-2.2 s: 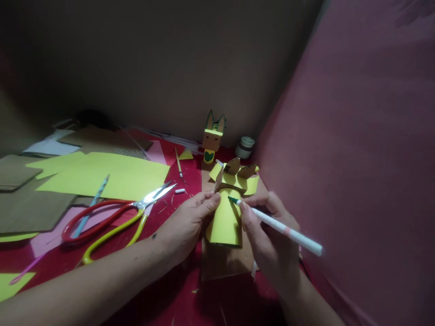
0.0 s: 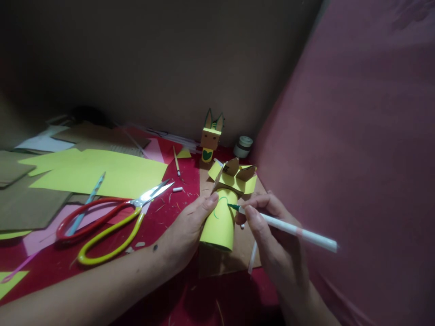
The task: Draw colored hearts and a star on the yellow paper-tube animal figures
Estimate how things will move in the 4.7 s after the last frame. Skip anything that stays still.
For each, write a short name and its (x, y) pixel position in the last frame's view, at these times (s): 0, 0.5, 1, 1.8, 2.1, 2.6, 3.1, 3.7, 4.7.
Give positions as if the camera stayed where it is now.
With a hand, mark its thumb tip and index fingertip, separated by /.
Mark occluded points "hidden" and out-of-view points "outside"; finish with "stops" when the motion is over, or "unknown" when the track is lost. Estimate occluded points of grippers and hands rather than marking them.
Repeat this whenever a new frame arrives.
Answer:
white marker with green tip: (281, 225) (286, 228) (295, 251) (294, 256) (285, 256) (292, 262) (303, 262) (294, 276) (278, 257)
right hand: (247, 207)/(242, 211) (252, 206)/(248, 216) (252, 224)/(248, 240) (249, 229)/(244, 242) (240, 228)/(235, 239) (245, 231)/(242, 247) (256, 233)/(252, 246) (247, 241)/(242, 255) (233, 227)/(233, 245)

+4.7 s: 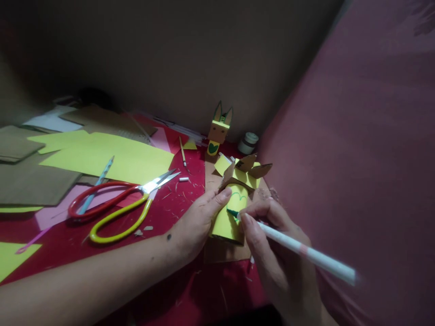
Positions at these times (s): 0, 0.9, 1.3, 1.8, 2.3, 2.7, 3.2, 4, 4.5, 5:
white marker with green tip: (290, 244) (316, 264) (326, 256) (315, 258) (319, 253) (316, 259) (314, 259) (306, 255) (300, 251) (312, 262)
right hand: (246, 215)/(245, 231) (259, 227)/(258, 247) (269, 219)/(266, 239) (262, 225)/(258, 242) (267, 220)/(264, 239) (265, 226)/(260, 241) (264, 226)/(258, 243) (256, 223)/(251, 237) (252, 220)/(248, 234) (261, 226)/(253, 240)

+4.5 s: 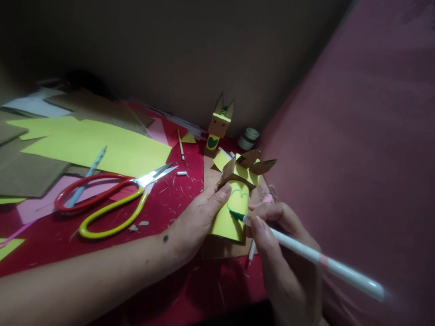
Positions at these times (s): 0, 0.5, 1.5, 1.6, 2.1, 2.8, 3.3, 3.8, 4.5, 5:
white marker with green tip: (306, 253) (318, 265) (319, 264) (314, 259) (298, 241) (293, 232) (295, 231) (297, 228) (299, 229) (297, 225)
left hand: (235, 180)/(243, 182) (237, 181)/(242, 187) (235, 182)/(242, 189) (234, 183)/(240, 189) (233, 180)/(240, 192) (230, 178)/(239, 191) (230, 181)/(239, 192) (231, 181)/(237, 198) (232, 187)/(237, 196) (231, 182)/(238, 194)
right hand: (254, 219)/(250, 232) (264, 225)/(255, 240) (266, 225)/(258, 242) (261, 223)/(254, 237) (249, 211)/(246, 225) (250, 202)/(245, 214) (251, 203)/(247, 215) (255, 201)/(251, 210) (257, 203)/(252, 210) (255, 199)/(252, 206)

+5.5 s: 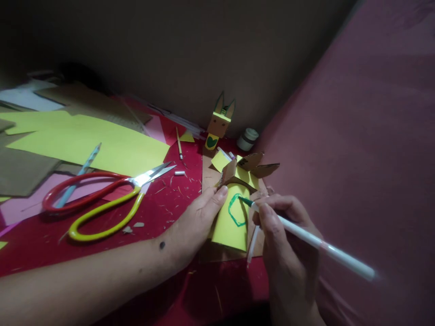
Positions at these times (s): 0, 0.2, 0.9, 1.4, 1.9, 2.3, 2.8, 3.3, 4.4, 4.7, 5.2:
white marker with green tip: (304, 235) (300, 235) (304, 238) (311, 244) (313, 245) (304, 234) (305, 238) (304, 238) (307, 239) (302, 243) (304, 250)
right hand: (263, 207)/(258, 215) (258, 206)/(255, 212) (263, 208)/(259, 212) (267, 210)/(262, 216) (267, 213)/(263, 215) (264, 204)/(259, 209) (264, 208)/(261, 213) (263, 210)/(259, 215) (269, 213)/(263, 218) (260, 216)/(256, 216) (257, 220)/(256, 221)

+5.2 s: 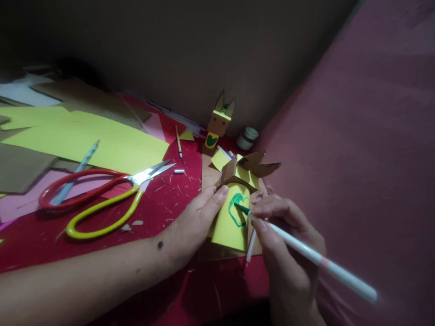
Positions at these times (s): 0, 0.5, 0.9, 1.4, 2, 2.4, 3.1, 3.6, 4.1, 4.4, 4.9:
yellow paper-tube animal figure with brown ears: (236, 197) (237, 197) (236, 197) (236, 197) (236, 197) (236, 197) (200, 161) (187, 153) (186, 158) stops
white marker with green tip: (304, 250) (303, 253) (302, 247) (304, 248) (308, 250) (315, 252) (271, 190) (236, 188) (232, 193) (231, 197) (235, 198)
left hand: (233, 186)/(236, 197) (233, 183)/(237, 197) (234, 187)/(237, 196) (231, 181)/(237, 196) (232, 181)/(239, 192) (231, 183)/(238, 196) (199, 154)/(204, 153) (181, 145)/(192, 152) (185, 150)/(195, 153) (184, 148)/(195, 147) (185, 148)/(196, 147)
right hand: (257, 219)/(256, 220) (254, 222)/(252, 225) (255, 218)/(253, 220) (257, 220)/(254, 222) (257, 223)/(256, 227) (264, 224)/(263, 225) (239, 185)/(242, 182) (207, 176)/(204, 171) (201, 179)/(199, 179) (202, 182)/(196, 183) (204, 185)/(200, 187)

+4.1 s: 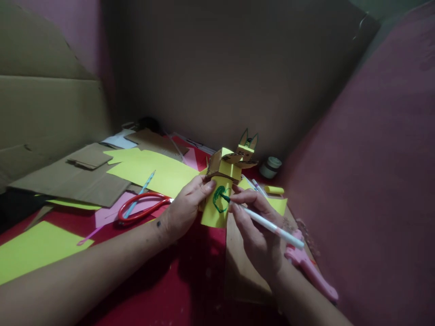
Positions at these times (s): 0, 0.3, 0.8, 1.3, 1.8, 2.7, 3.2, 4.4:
white marker with green tip: (261, 220) (261, 223) (264, 225) (263, 225) (265, 222) (266, 223) (265, 224) (268, 227)

